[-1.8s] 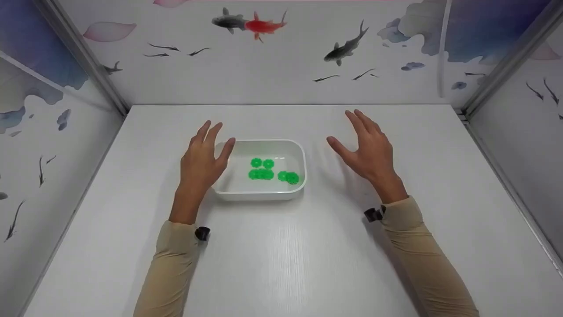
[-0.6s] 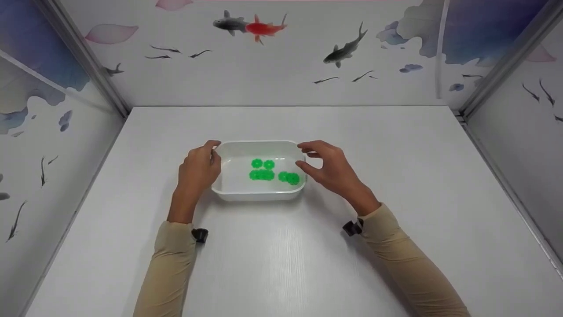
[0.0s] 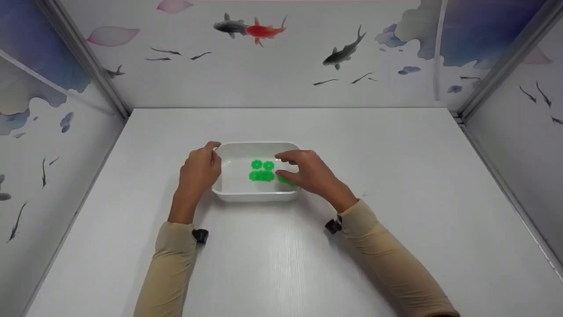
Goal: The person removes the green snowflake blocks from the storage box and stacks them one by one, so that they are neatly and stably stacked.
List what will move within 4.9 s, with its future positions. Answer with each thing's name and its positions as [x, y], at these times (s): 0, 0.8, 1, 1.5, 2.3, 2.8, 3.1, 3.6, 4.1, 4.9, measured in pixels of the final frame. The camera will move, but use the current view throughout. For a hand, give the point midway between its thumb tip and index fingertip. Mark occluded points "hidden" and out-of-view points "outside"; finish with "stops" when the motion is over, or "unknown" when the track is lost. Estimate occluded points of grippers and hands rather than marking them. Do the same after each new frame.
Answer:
green snowflake block: [269, 176] [269, 176] [269, 174] [269, 174] [269, 167] [280, 164] [291, 164] [311, 165] [321, 165] [320, 174]
right hand: [281, 167] [272, 175] [272, 177] [273, 177] [269, 170] [282, 169] [293, 169] [312, 169] [323, 169] [322, 177]

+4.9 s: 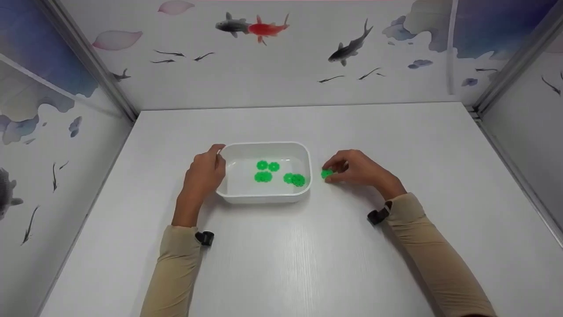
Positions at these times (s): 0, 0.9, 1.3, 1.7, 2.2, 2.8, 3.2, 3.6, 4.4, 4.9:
right hand: [329, 177] [322, 165] [310, 157] [298, 157] [282, 164] [273, 168] [272, 173] [274, 179] [271, 180] [270, 172]

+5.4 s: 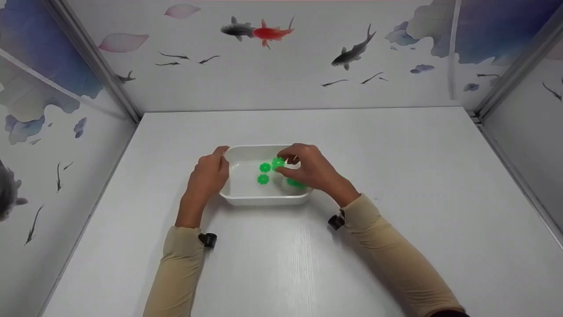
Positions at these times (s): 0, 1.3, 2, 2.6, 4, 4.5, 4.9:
green snowflake block: [278, 163] [319, 162] [329, 169] [331, 176] stops
right hand: [281, 167] [322, 166] [332, 172] [334, 178] [333, 179] [333, 175] [329, 163]

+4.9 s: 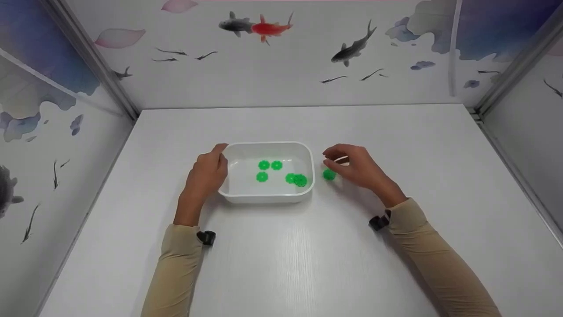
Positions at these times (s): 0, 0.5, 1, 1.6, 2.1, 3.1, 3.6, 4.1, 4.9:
right hand: [328, 161] [319, 155] [303, 158] [286, 166] [279, 169] [271, 177] [266, 180] [268, 180] [271, 181]

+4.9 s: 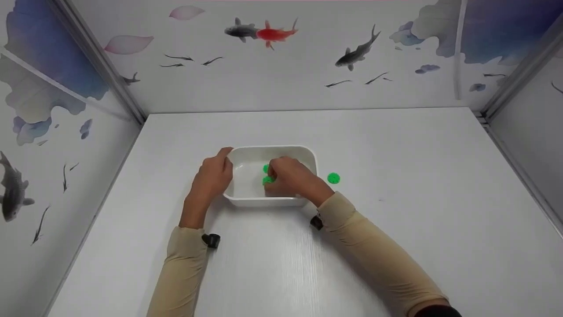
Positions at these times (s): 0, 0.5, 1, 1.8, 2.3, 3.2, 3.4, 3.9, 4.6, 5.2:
green snowflake block: [268, 180] [273, 175] [284, 166] [303, 165] [317, 166] [335, 166] [336, 171] [335, 177] stops
right hand: [276, 184] [277, 178] [288, 172] [308, 169] [321, 169] [338, 171] [339, 174] [339, 180] [338, 180] [335, 181]

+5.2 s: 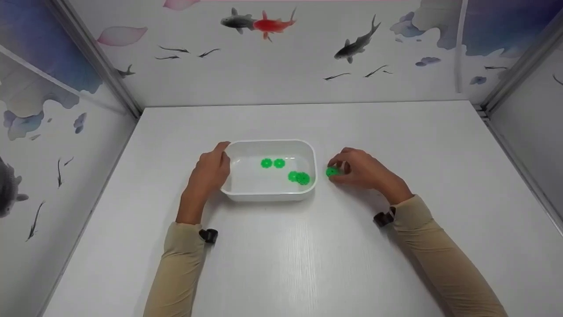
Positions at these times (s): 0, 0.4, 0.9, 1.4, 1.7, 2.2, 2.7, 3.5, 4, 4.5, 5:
right hand: [333, 175] [333, 175] [333, 175] [334, 175] [333, 173] [330, 158] [324, 155] [305, 158] [296, 160] [293, 168] [295, 175]

